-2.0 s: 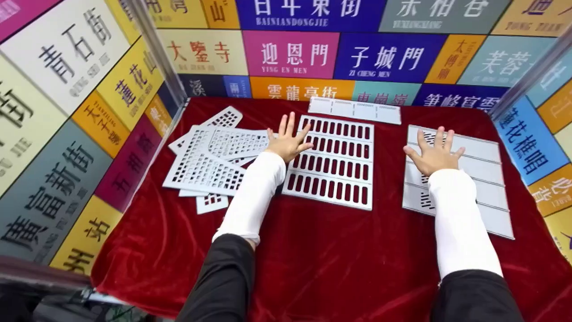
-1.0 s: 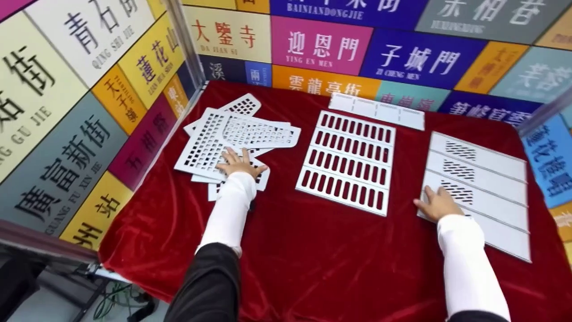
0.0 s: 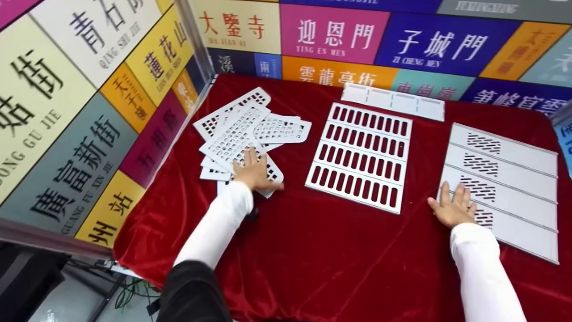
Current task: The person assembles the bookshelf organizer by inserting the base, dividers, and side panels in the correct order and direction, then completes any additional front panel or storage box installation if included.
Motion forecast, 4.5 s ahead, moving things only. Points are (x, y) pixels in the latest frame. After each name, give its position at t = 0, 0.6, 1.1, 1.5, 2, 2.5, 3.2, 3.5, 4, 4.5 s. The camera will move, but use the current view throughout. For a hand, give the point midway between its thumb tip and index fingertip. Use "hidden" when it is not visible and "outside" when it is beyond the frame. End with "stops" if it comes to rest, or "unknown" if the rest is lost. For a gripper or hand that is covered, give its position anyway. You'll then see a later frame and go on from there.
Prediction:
white L-shaped perforated divider: (237, 143) (239, 151) (243, 149) (269, 144) (280, 139) (323, 158) (381, 164) (392, 169) (407, 180) (427, 180)
left hand: (280, 166) (275, 188) (281, 187) (278, 180) (276, 150) (307, 149) (327, 132) (317, 162) (318, 165) (322, 151)
right hand: (443, 185) (442, 186) (442, 185) (442, 184) (442, 185) (435, 171) (394, 178) (403, 185) (415, 199) (432, 203)

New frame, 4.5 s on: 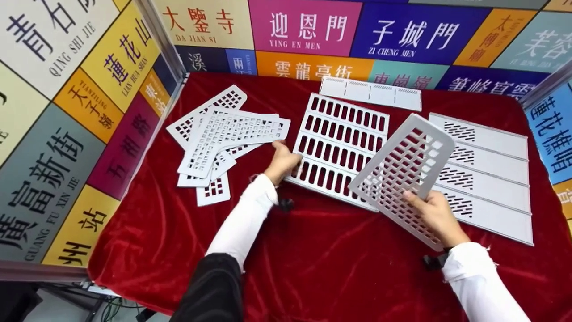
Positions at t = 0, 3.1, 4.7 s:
white slotted base panel: (340, 150) (352, 192) (333, 192)
white L-shaped perforated divider: (404, 182) (463, 169) (444, 130)
left hand: (302, 150) (321, 186) (310, 153)
right hand: (411, 197) (461, 182) (448, 130)

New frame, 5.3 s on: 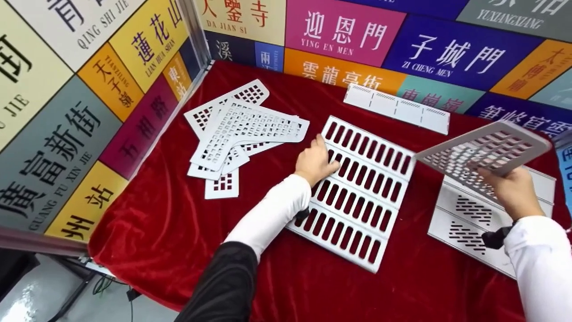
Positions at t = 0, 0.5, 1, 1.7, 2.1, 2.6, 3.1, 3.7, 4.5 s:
white L-shaped perforated divider: (478, 157) (468, 142) (446, 135) (448, 137) (446, 135) (443, 130) (433, 125) (428, 122) (419, 119)
left hand: (330, 145) (337, 157) (337, 157) (337, 158) (336, 158) (340, 160) (337, 165) stops
right hand: (481, 161) (472, 145) (453, 139) (455, 139) (453, 138) (447, 134) (437, 127) (432, 124) (423, 121)

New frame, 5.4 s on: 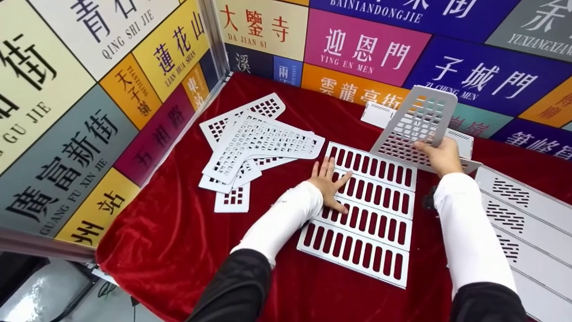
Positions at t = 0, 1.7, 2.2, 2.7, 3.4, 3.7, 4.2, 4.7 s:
white L-shaped perforated divider: (414, 133) (369, 121) stops
white L-shaped perforated divider: (251, 140) (251, 140) (251, 140) (251, 140) (251, 143) (275, 149) (329, 141) (407, 146)
right hand: (419, 138) (371, 151) (360, 206) (360, 206) (360, 208) (362, 207) (343, 178) (403, 158)

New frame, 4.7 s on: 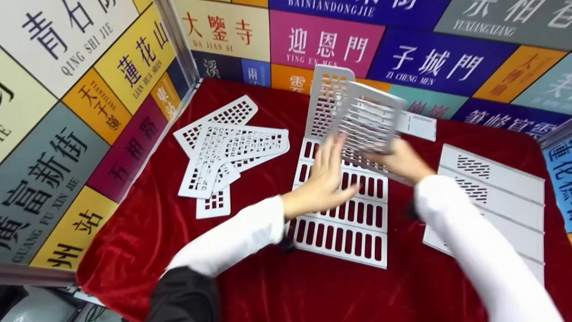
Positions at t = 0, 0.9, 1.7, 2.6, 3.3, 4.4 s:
white L-shaped perforated divider: (368, 132) (431, 162) (434, 160) (413, 153) (396, 149) (345, 140)
left hand: (354, 154) (305, 185) (305, 170) (307, 170) unknown
right hand: (369, 145) (439, 169) (436, 168) (418, 161) (398, 158) (356, 151)

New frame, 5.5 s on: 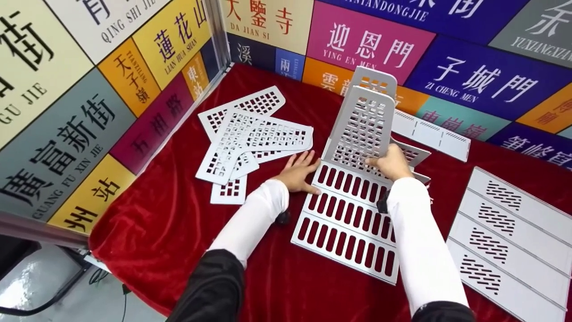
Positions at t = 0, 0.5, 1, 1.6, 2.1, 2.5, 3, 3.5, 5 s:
white L-shaped perforated divider: (361, 139) (363, 141) (371, 145) stops
white L-shaped perforated divider: (243, 137) (243, 137) (243, 137) (242, 138) (236, 165) (230, 189) (278, 185) (341, 163) (466, 215)
right hand: (372, 153) (373, 147) (355, 212) (356, 215) (355, 215) (356, 215) (360, 212) (374, 187) (466, 218)

